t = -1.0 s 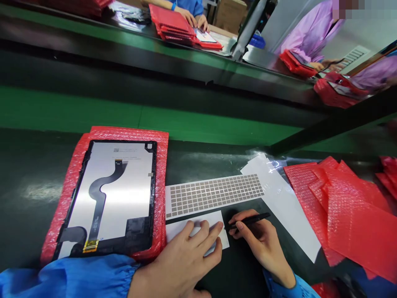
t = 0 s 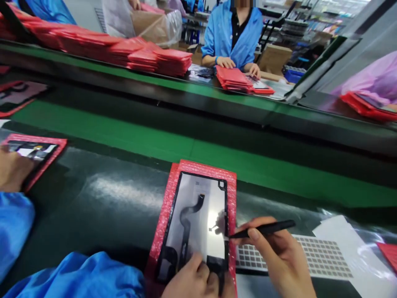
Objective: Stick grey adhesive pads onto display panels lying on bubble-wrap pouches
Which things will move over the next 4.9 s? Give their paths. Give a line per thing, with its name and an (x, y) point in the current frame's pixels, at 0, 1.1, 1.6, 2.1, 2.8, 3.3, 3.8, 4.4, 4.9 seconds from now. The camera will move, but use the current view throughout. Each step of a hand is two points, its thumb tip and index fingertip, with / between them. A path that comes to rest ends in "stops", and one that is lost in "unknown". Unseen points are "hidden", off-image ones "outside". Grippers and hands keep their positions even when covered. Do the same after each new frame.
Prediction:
black tweezers: (262, 229) (202, 187) (203, 186) (202, 185) (267, 206) (323, 250) (321, 254) (263, 257) (265, 258)
display panel on red bubble-wrap pouch: (197, 225) (197, 225) (197, 225) (197, 225) (198, 225) (202, 221) (196, 178) (190, 134) (190, 134)
small grey adhesive pad: (226, 238) (177, 194) (178, 194) (184, 200) hidden hidden hidden hidden hidden
left hand: (214, 278)/(217, 265) (196, 239)/(196, 230) (198, 233)/(193, 228) (191, 231)/(194, 224) (168, 206)/(165, 212) (192, 198)/(179, 181) unknown
right hand: (250, 228)/(247, 227) (192, 185)/(195, 187) (192, 186)/(195, 188) (190, 184)/(193, 186) (255, 199)/(254, 199) (303, 238)/(302, 238) (306, 245)/(304, 242) (250, 256)/(249, 256) (249, 257)/(246, 256)

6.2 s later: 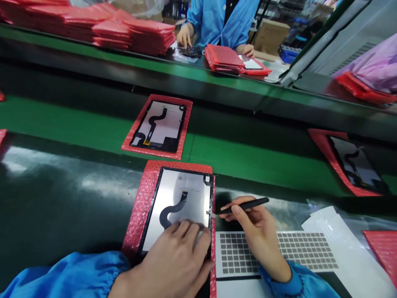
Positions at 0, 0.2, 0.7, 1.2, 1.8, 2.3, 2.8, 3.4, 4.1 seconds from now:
black tweezers: (243, 206) (238, 200) (237, 200) (237, 200) (251, 201) outside outside outside hidden
left hand: (211, 263)/(207, 239) (207, 250)/(211, 222) (207, 245)/(211, 221) (208, 244)/(210, 215) (204, 244)/(209, 212) outside outside outside outside
right hand: (232, 205)/(233, 203) (227, 199)/(227, 197) (225, 201)/(225, 198) (225, 202)/(225, 200) (242, 198)/(241, 198) outside outside outside unknown

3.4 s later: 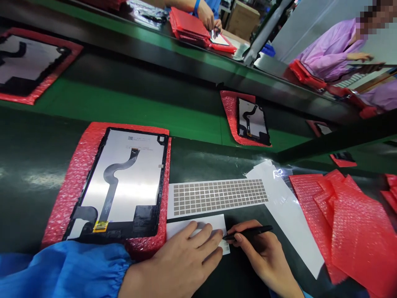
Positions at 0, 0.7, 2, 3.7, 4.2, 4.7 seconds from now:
black tweezers: (248, 233) hidden (134, 135) (234, 176) hidden hidden
display panel on red bubble-wrap pouch: (122, 184) (122, 184) (122, 184) (114, 113) (91, 89) (91, 89)
display panel on red bubble-wrap pouch: (252, 121) (252, 121) (252, 121) (252, 121) (198, 102) (202, 104)
left hand: (211, 276)/(222, 247) (182, 234)/(185, 228) (132, 192)/(138, 183) (83, 69)/(79, 66) (164, 103)/(159, 103) (185, 98)/(182, 99)

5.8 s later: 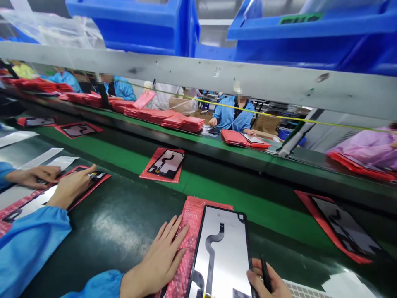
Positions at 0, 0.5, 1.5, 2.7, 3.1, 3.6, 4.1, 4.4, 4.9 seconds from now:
black tweezers: (257, 271) (248, 263) (274, 271) (266, 271) (266, 264) (246, 235) (246, 235) (245, 235) (257, 234)
display panel on red bubble-wrap pouch: (222, 255) (210, 254) (197, 257) stops
small grey adhesive pad: hidden hidden hidden hidden (240, 277) (225, 247) (224, 250) (224, 249) hidden
left hand: (181, 247)/(190, 226) (177, 246)/(185, 223) (183, 258)/(198, 235) outside outside (229, 271)/(227, 258) (227, 274)/(226, 255) (225, 271)/(226, 252) (221, 275)/(226, 247)

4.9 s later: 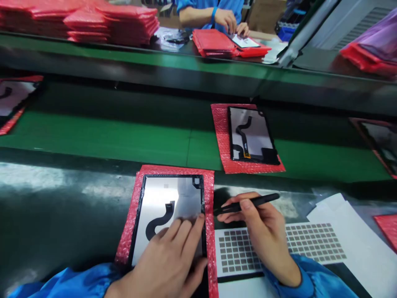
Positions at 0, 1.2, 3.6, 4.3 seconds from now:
black tweezers: (247, 204) outside (167, 189) (167, 188)
left hand: (198, 250)/(203, 216) outside (175, 269)/(182, 254) (166, 255)/(170, 249)
right hand: (242, 197)/(233, 201) outside (156, 185)/(158, 193) (154, 185)/(156, 194)

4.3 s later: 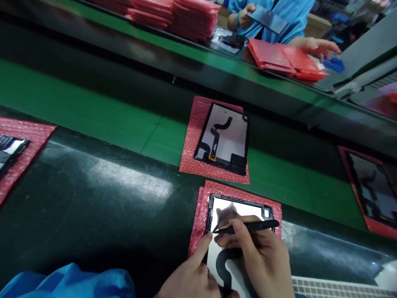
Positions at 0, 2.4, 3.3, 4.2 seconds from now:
black tweezers: (247, 227) outside outside outside
display panel on red bubble-wrap pouch: (224, 138) (178, 126) (215, 259) (214, 255)
left hand: outside/(228, 289) (162, 110)/(162, 113) outside/(190, 238) outside
right hand: (231, 218)/(226, 225) (354, 294)/(320, 282) outside (320, 295)/(304, 290)

